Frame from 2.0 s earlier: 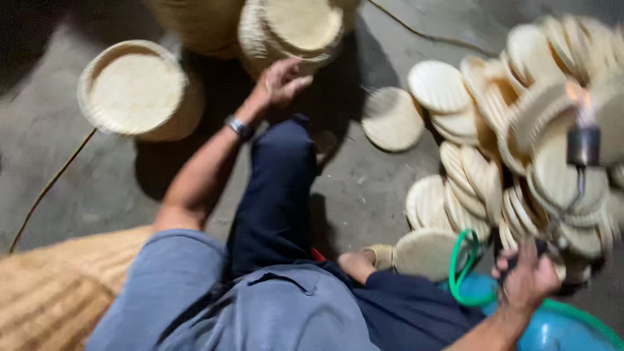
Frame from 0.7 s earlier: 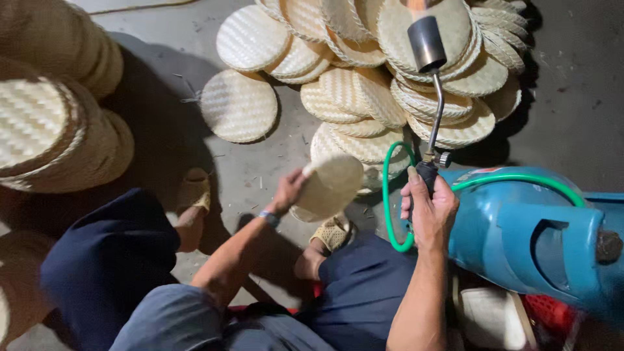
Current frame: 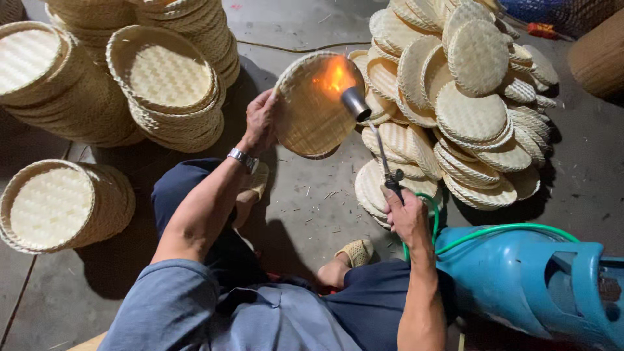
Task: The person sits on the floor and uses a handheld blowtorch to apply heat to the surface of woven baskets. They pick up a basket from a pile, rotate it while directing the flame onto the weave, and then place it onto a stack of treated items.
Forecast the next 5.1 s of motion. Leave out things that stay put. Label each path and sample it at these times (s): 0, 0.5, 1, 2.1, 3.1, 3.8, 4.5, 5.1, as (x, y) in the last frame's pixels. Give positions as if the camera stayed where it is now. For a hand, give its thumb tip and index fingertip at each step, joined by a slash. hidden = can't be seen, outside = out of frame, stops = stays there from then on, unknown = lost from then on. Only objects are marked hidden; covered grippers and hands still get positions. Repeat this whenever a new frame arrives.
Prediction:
gas blowtorch with green hose: (378, 144) (348, 158) (369, 163) (383, 147) (441, 139) (450, 166) (438, 159) (357, 170)
round woven bamboo basket: (317, 105) (282, 98) (261, 88) (256, 125) (297, 121) (365, 168) (310, 169) (270, 109)
left hand: (275, 95)/(284, 90) (249, 88)/(258, 83) (231, 82)/(240, 81) (265, 101)/(267, 92) (267, 128)/(279, 114) (319, 177)/(331, 168) (292, 125)/(299, 126) (249, 98)/(257, 91)
right hand: (387, 190)/(386, 201) (366, 206)/(368, 211) (379, 216)/(381, 229) (408, 201)/(412, 220) (403, 193)/(405, 189) (391, 200)/(395, 201) (423, 206)/(417, 221) (372, 222)/(375, 236)

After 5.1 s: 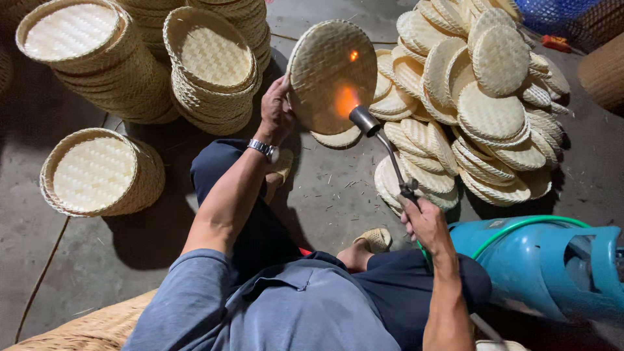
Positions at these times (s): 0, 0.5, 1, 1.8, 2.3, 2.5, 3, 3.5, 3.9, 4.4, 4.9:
gas blowtorch with green hose: (389, 152) (400, 153) (416, 144) (412, 157) (430, 128) (427, 134) (394, 114) (455, 115) (455, 122) (419, 150) (383, 152)
round woven bamboo basket: (331, 78) (319, 63) (325, 56) (329, 79) (342, 81) (323, 75) (352, 93) (372, 119) (380, 175) (367, 149) (338, 88)
left hand: (287, 79)/(294, 72) (269, 73)/(278, 66) (268, 50)/(274, 51) (286, 51)/(290, 54) (323, 96)/(325, 89) (326, 117)/(333, 112) (337, 157)/(345, 148) (376, 184)/(386, 169) (347, 138)/(339, 118) (331, 140)/(334, 143) (307, 113)/(308, 109)
right hand: (402, 201)/(402, 217) (410, 198)/(411, 217) (431, 188)/(430, 207) (428, 190)/(429, 210) (440, 181)/(434, 202) (435, 182)/(432, 203) (407, 158)/(406, 177) (404, 159)/(413, 168) (430, 181)/(439, 180) (421, 191)/(419, 200) (397, 203)/(400, 211)

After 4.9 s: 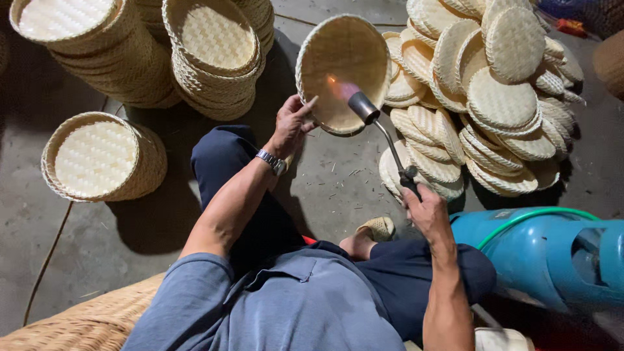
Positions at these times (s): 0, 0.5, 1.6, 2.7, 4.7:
gas blowtorch with green hose: (389, 141) (388, 146) (418, 123) (379, 101) (441, 109)
round woven bamboo basket: (343, 75) (325, 59) (334, 78) (354, 86) (90, 154)
left hand: (311, 101)/(312, 97) (298, 93)/(297, 91) (303, 98)/(305, 98) (314, 102)/(320, 99) (94, 189)/(99, 192)
right hand: (403, 193)/(405, 201) (401, 187)/(408, 191) (427, 162)/(430, 179) (400, 143)/(405, 160) (437, 135)/(438, 150)

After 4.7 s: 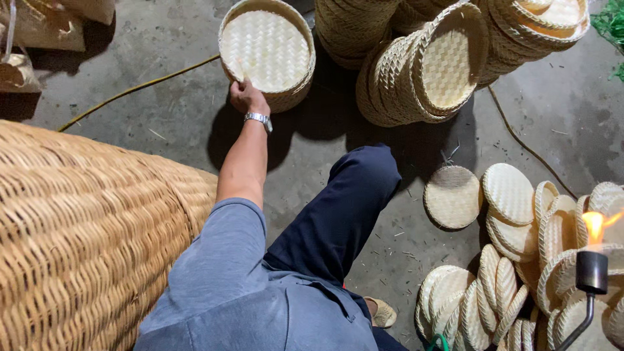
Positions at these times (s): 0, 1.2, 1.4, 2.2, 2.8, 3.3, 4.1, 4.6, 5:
gas blowtorch with green hose: (585, 317) outside outside outside (599, 323) (595, 329) (588, 314) (543, 313) (538, 315)
round woven bamboo basket: (266, 46) (255, 38) stops
round woven bamboo basket: (453, 197) (453, 197) (453, 197) (470, 180) (488, 209) (545, 199) (567, 180) (582, 154) (580, 151)
left hand: (246, 76)/(246, 81) (458, 171)/(449, 170) (446, 176)/(434, 179) (455, 172)/(456, 169) (489, 194)/(491, 190) (553, 146)/(541, 158) (530, 124)/(523, 135) (525, 104)/(527, 113) (527, 101)/(533, 110)
right hand: (554, 329)/(539, 340) outside outside outside outside outside outside outside outside

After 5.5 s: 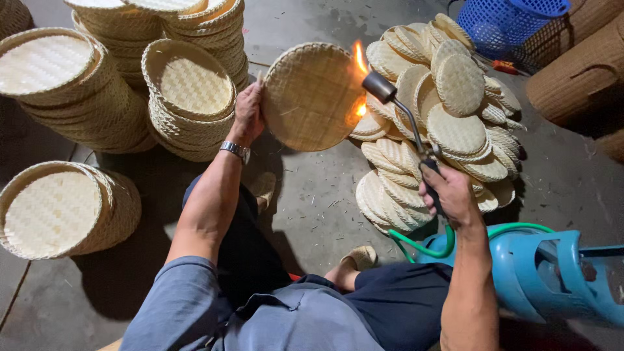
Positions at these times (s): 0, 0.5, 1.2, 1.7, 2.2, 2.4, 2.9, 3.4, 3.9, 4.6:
gas blowtorch with green hose: (411, 125) (408, 142) (396, 165) (447, 136) (432, 149) (425, 146) (401, 165) (364, 183) (382, 174) (408, 155)
round woven bamboo basket: (313, 97) (310, 85) (304, 80) (353, 133) (368, 192) (364, 194) (331, 133) (306, 91) (302, 83) (311, 90)
left hand: (258, 81)/(266, 90) (251, 83)/(260, 82) (247, 79)/(258, 79) (298, 150)/(317, 142) (335, 144)/(336, 126) (352, 158)/(352, 154) (296, 120)/(302, 121) (260, 102)/(263, 112) (248, 88)/(249, 99) (255, 73)/(264, 77)
right hand: (426, 169)/(423, 185) (413, 190)/(409, 205) (408, 210)/(406, 225) (411, 178)/(410, 176) (415, 210)/(419, 203) (416, 207)/(415, 198) (407, 207)/(406, 226) (387, 223)/(386, 228) (403, 213)/(405, 232) (425, 200)/(423, 218)

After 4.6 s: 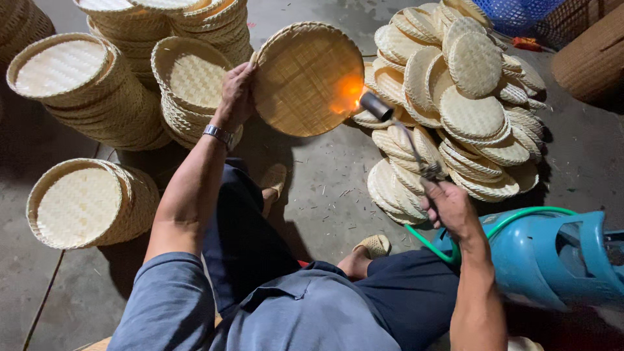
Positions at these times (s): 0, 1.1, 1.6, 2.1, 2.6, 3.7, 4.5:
gas blowtorch with green hose: (408, 139) (403, 137) (400, 132) (415, 114) (450, 122) (355, 174) (355, 159)
round woven bamboo basket: (308, 79) (312, 91) (311, 89) (340, 109) (367, 155) (323, 112) (301, 93)
left hand: (252, 65)/(260, 68) (292, 99)/(289, 93) (299, 143)/(310, 131) (336, 168)/(340, 163) (362, 191)/(362, 167) (290, 127)/(293, 126) (274, 124)/(275, 119)
right hand: (426, 184)/(425, 204) (421, 178)/(419, 198) (415, 171)/(416, 190) (399, 162)/(400, 176) (407, 171)/(419, 173) (380, 209)/(385, 219) (373, 202)/(378, 202)

